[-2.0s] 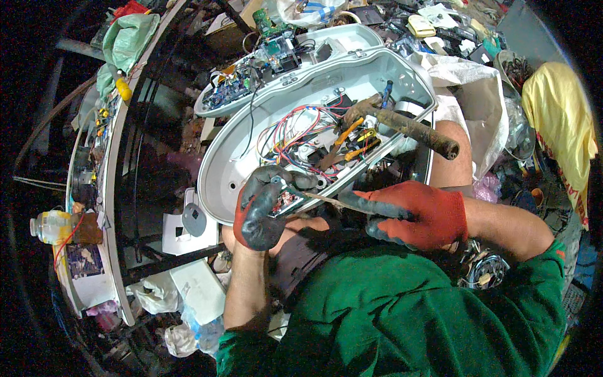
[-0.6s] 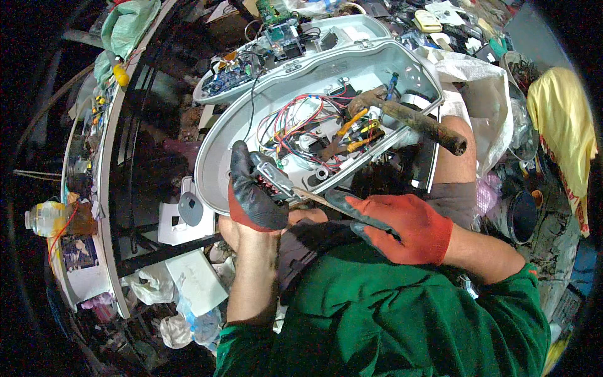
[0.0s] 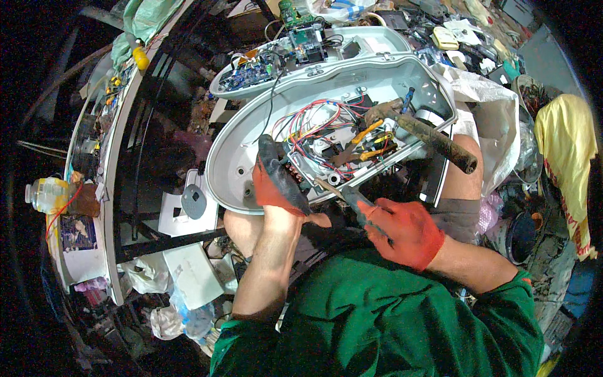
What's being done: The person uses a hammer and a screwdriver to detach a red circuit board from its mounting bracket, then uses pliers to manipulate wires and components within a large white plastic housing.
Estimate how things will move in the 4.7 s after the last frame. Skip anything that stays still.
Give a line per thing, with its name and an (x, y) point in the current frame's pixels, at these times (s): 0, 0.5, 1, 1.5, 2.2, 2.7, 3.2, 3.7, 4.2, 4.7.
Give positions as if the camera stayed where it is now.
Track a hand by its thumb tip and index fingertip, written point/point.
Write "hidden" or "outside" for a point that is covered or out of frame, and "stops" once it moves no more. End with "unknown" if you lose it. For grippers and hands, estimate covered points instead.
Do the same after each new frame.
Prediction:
red circuit board in metal bracket: (293, 172) (297, 165) (293, 157) (298, 174) (292, 165) (295, 163) (314, 153) (245, 153) (265, 182) (279, 185)
long wooden-handled screwdriver: (351, 204) (357, 219) (387, 193) (359, 213) (343, 210) (347, 208) (328, 183) (421, 236) (373, 236) (362, 223)
left hand: (263, 142)/(282, 147) (260, 151)/(274, 147) (260, 142)/(276, 146) (268, 144)/(283, 145) (247, 140)/(265, 144) (255, 143)/(271, 151) (276, 148)/(287, 143) (215, 146)/(227, 142) (231, 169)/(246, 164) (251, 164)/(265, 165)
right hand: (374, 229)/(360, 203) (354, 217)/(341, 200) (384, 210)/(374, 180) (381, 240)/(367, 207) (357, 231)/(350, 219) (360, 224)/(349, 199) (351, 207)/(341, 175) (431, 260)/(423, 226) (408, 271)/(396, 223) (390, 250)/(387, 236)

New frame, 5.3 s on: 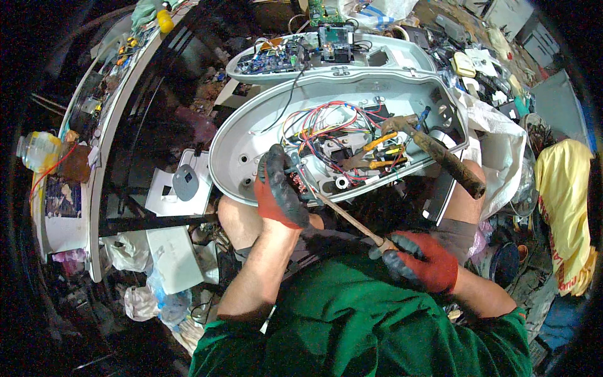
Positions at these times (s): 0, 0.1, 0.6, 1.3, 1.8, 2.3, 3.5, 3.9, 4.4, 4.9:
red circuit board in metal bracket: (300, 180) (300, 176) (295, 162) (286, 161) (287, 171) (295, 171) (293, 153) (290, 161) (291, 170) (289, 151)
long wooden-handled screwdriver: (363, 229) (365, 228) (349, 218) (364, 209) (369, 217) (369, 214) (341, 213) (347, 215) (351, 215) (342, 204)
left hand: (273, 153)/(283, 159) (270, 151)/(279, 158) (259, 138)/(269, 141) (253, 138)/(266, 149) (258, 141)/(271, 152) (264, 146)/(277, 151) (270, 126)/(278, 125) (278, 134)/(288, 134) (280, 141)/(272, 146) (270, 127)/(272, 129)
right hand: (395, 256)/(388, 244) (388, 255)/(383, 245) (366, 254)/(367, 233) (390, 251)/(388, 214) (405, 255)/(401, 213) (402, 251)/(398, 212) (364, 240)/(358, 235) (374, 237)/(364, 237) (382, 237)/(367, 234) (364, 229)/(354, 219)

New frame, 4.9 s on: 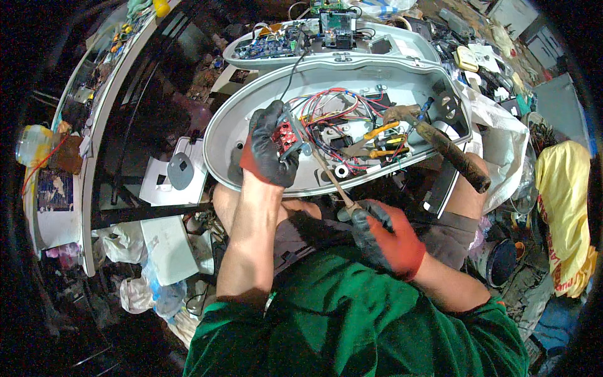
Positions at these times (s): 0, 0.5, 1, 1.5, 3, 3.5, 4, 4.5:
red circuit board in metal bracket: (287, 137) (281, 164) (285, 178) (290, 178) (294, 136) (306, 168) (291, 160) (323, 187)
long wooden-handled screwdriver: (342, 193) (357, 210) (370, 223) (357, 221) (353, 190) (378, 213) (380, 188) (349, 153)
left hand: (268, 112)/(270, 114) (267, 140)/(264, 116) (285, 195)/(287, 164) (306, 192)/(289, 169) (312, 142)/(291, 129) (319, 187)/(295, 146) (306, 174)/(278, 146) (331, 208)/(324, 163)
right hand: (364, 221)/(355, 209) (390, 248)/(371, 231) (402, 254)/(385, 230) (379, 255)/(373, 222) (369, 221)/(362, 196) (398, 233)/(383, 217) (404, 231)/(401, 195) (347, 191)/(352, 164)

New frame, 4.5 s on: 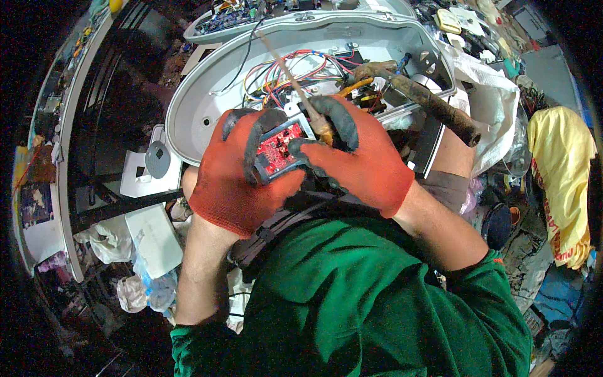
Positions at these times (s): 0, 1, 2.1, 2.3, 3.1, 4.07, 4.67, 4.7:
red circuit board in metal bracket: (281, 148) (293, 137) (295, 140) (292, 141) (293, 121) (233, 131) (235, 124) (233, 124)
long wooden-handled screwdriver: (308, 107) (324, 95) (333, 115) (332, 104) (330, 142) (321, 95) stops
left hand: (293, 172)/(278, 120) (275, 156)/(255, 106) (267, 157)/(248, 104) (261, 158)/(239, 110) (266, 150)/(255, 99) (217, 124)/(230, 105) (218, 114)/(226, 93) (216, 114)/(225, 93)
right hand: (309, 149)/(314, 120) (311, 138)/(323, 108) (339, 131)/(332, 102) (342, 146)/(337, 103) (331, 130)/(322, 128) (427, 122)/(420, 82) (423, 62)/(416, 54) (418, 61)/(412, 54)

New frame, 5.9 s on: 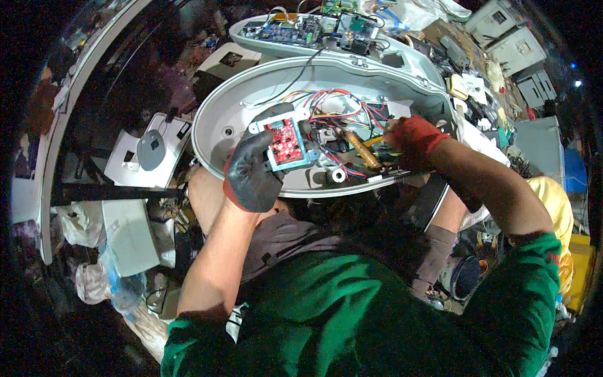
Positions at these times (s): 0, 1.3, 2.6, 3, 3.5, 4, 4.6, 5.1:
red circuit board in metal bracket: (285, 140) (312, 187) (309, 246) (306, 246) (307, 261) (308, 261) (300, 261) (305, 258)
yellow and black screwdriver: (389, 150) (397, 214) (384, 266) (382, 263) (381, 270) (384, 273) (386, 269) (388, 264)
left hand: (265, 136)/(286, 110) (302, 170)/(317, 142) (311, 247)/(315, 221) (312, 244)/(312, 221) (305, 259)/(309, 236) (308, 259)/(312, 238) (298, 255)/(299, 236) (299, 249)/(312, 233)
right hand: (401, 157)/(398, 139) (422, 250)/(433, 213) (412, 275)/(402, 268) (400, 287)/(401, 258) (404, 290)/(396, 271) (402, 288)/(393, 271) (400, 290)/(399, 261) (404, 274)/(400, 255)

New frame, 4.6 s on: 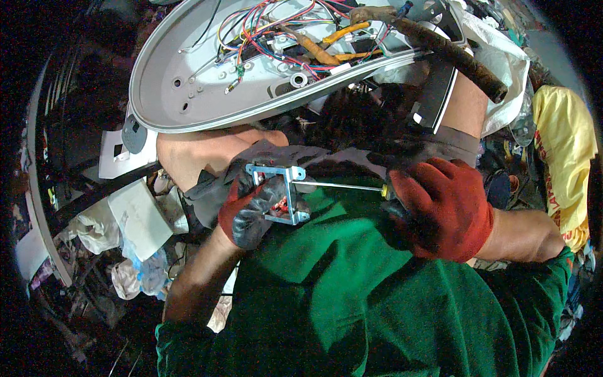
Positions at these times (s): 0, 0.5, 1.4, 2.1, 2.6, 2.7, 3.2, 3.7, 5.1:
red circuit board in metal bracket: (278, 194) (277, 190) (281, 192) (272, 186) (271, 186) (272, 187) (274, 185) (272, 186) (245, 174)
yellow and black screwdriver: (378, 189) (376, 182) (378, 178) (383, 157) (384, 180) (381, 185) (378, 200) (384, 175) hidden
left hand: (271, 188)/(271, 165) (264, 182)/(281, 157) (265, 176)/(289, 166) (261, 166)/(286, 156) (260, 166)/(288, 156) (259, 167)/(286, 156) (263, 168)/(286, 158) (260, 170)/(274, 150) (229, 163)/(249, 142)
right hand: (405, 217)/(394, 176) (407, 195)/(391, 167) (418, 194)/(402, 160) (430, 179)/(413, 135) (426, 210)/(405, 158) (421, 213)/(401, 164) (426, 217)/(399, 184) (434, 205)/(416, 149) (398, 8)/(388, 2)

